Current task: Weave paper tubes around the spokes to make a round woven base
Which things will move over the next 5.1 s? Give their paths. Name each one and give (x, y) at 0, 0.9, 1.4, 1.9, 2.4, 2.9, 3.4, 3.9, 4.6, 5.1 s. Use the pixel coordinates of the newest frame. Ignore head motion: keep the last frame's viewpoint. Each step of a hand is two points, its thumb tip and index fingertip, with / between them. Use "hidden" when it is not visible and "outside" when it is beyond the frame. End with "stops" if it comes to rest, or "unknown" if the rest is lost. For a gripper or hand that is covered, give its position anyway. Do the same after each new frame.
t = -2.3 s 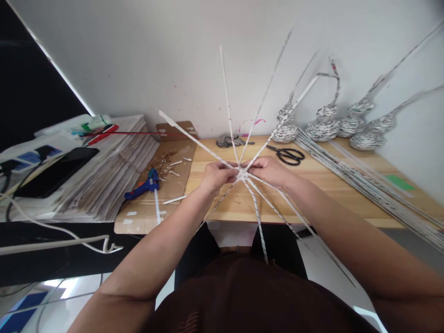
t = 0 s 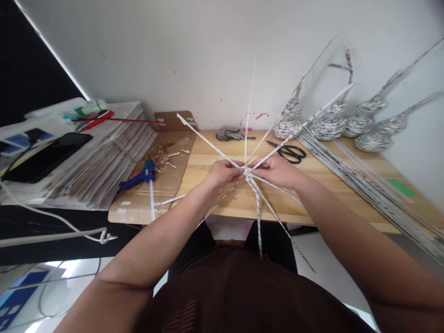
woven paper tube base with radiating spokes: (248, 173) (250, 180) (252, 183) (251, 184) (253, 185) (252, 181) (254, 179) (251, 180) (250, 174) (251, 175)
left hand: (246, 171)/(244, 166) (249, 177)/(247, 170) (250, 180)/(251, 174) (249, 181)/(250, 174) (253, 182)/(251, 174) (252, 178)/(249, 171) (253, 175)/(254, 172) (249, 177)/(252, 172) (247, 171)/(246, 167) (249, 170)/(249, 168)
right hand: (250, 173)/(243, 171) (263, 155)/(261, 156) (262, 111)/(277, 117) (286, 125)/(300, 124) unknown

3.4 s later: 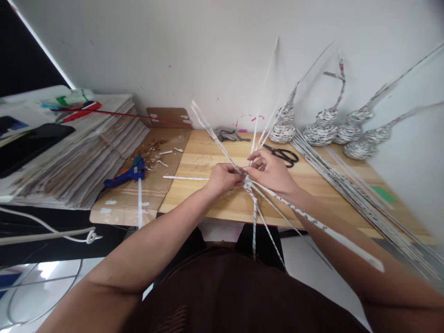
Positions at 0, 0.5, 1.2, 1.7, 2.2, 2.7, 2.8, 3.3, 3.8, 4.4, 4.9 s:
woven paper tube base with radiating spokes: (247, 181) (244, 182) (243, 176) (244, 177) (241, 177) (239, 179) (239, 179) stops
left hand: (247, 178)/(247, 174) (242, 179)/(245, 174) (240, 173)/(239, 169) (242, 172)/(243, 170) (241, 170)/(240, 169) (243, 172)/(236, 171) (242, 172)/(236, 171) (241, 173)/(236, 171) (241, 171)/(238, 170) (241, 172)/(239, 167) (241, 171)/(237, 165)
right hand: (244, 169)/(247, 162) (243, 171)/(246, 162) (245, 171)/(252, 168) (246, 169)/(247, 165) (244, 169)/(251, 171) (240, 170)/(244, 173) (241, 171)/(245, 173) (243, 174)/(249, 175) (241, 178)/(242, 175) (244, 174)/(245, 174) (248, 183)/(248, 189)

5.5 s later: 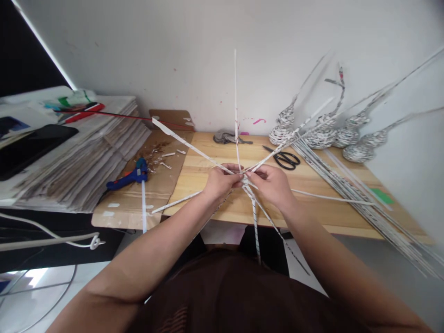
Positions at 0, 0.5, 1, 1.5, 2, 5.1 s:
woven paper tube base with radiating spokes: (245, 178) (247, 180) (246, 182) (247, 183) (245, 181) (238, 154)
left hand: (248, 175)/(242, 169) (250, 177)/(246, 174) (250, 177)/(246, 178) (249, 176)/(246, 175) (248, 176)/(245, 169) (234, 137)/(231, 132)
right hand: (248, 172)/(246, 171) (253, 165)/(254, 167) (249, 180)/(248, 178) (254, 183)/(251, 184) (258, 179)/(251, 177) (244, 153)/(247, 158)

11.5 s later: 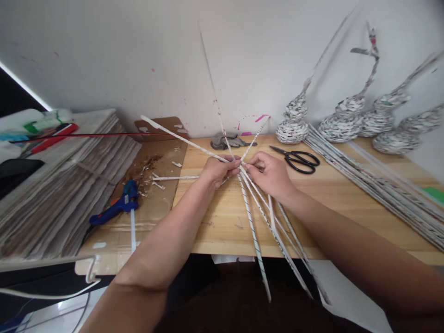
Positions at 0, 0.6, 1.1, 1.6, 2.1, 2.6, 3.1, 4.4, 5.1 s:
woven paper tube base with radiating spokes: (241, 167) (240, 169) (235, 167) (237, 165) (251, 165) (249, 173) (253, 176) (252, 189) (248, 184)
left hand: (243, 163)/(241, 159) (242, 165)/(240, 160) (237, 163)/(235, 154) (239, 161)/(238, 153) (258, 160)/(248, 149) (246, 157)/(246, 159) (251, 179)/(241, 171) (263, 185)/(249, 181) (250, 179)/(243, 178)
right hand: (247, 166)/(250, 168) (247, 174)/(250, 172) (252, 182)/(263, 184) (245, 179)/(251, 175) (249, 164)/(250, 164) (255, 169)/(259, 171) (255, 170)/(261, 171) (268, 185)/(267, 182) (261, 184)/(267, 190)

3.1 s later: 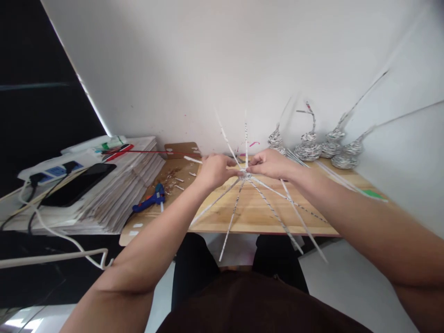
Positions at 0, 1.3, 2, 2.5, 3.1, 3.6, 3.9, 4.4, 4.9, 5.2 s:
woven paper tube base with radiating spokes: (244, 173) (245, 181) (242, 180) (242, 180) (241, 181) (239, 180) (238, 181) (234, 182) (227, 177) (225, 171)
left hand: (243, 173)/(237, 169) (250, 177)/(243, 177) (243, 177)/(239, 177) (242, 177)/(239, 177) (239, 176)/(238, 177) (241, 176)/(235, 177) (242, 177)/(237, 179) (238, 177)/(235, 178) (230, 170)/(226, 172) (228, 164)/(225, 165)
right hand: (245, 170)/(250, 172) (253, 179)/(253, 177) (249, 178)/(254, 184) (250, 175)/(246, 178) (246, 178)/(244, 181) (238, 172)/(241, 173) (236, 171)/(239, 172) (235, 178)/(234, 176) (237, 174)/(237, 175) (239, 167)/(236, 161)

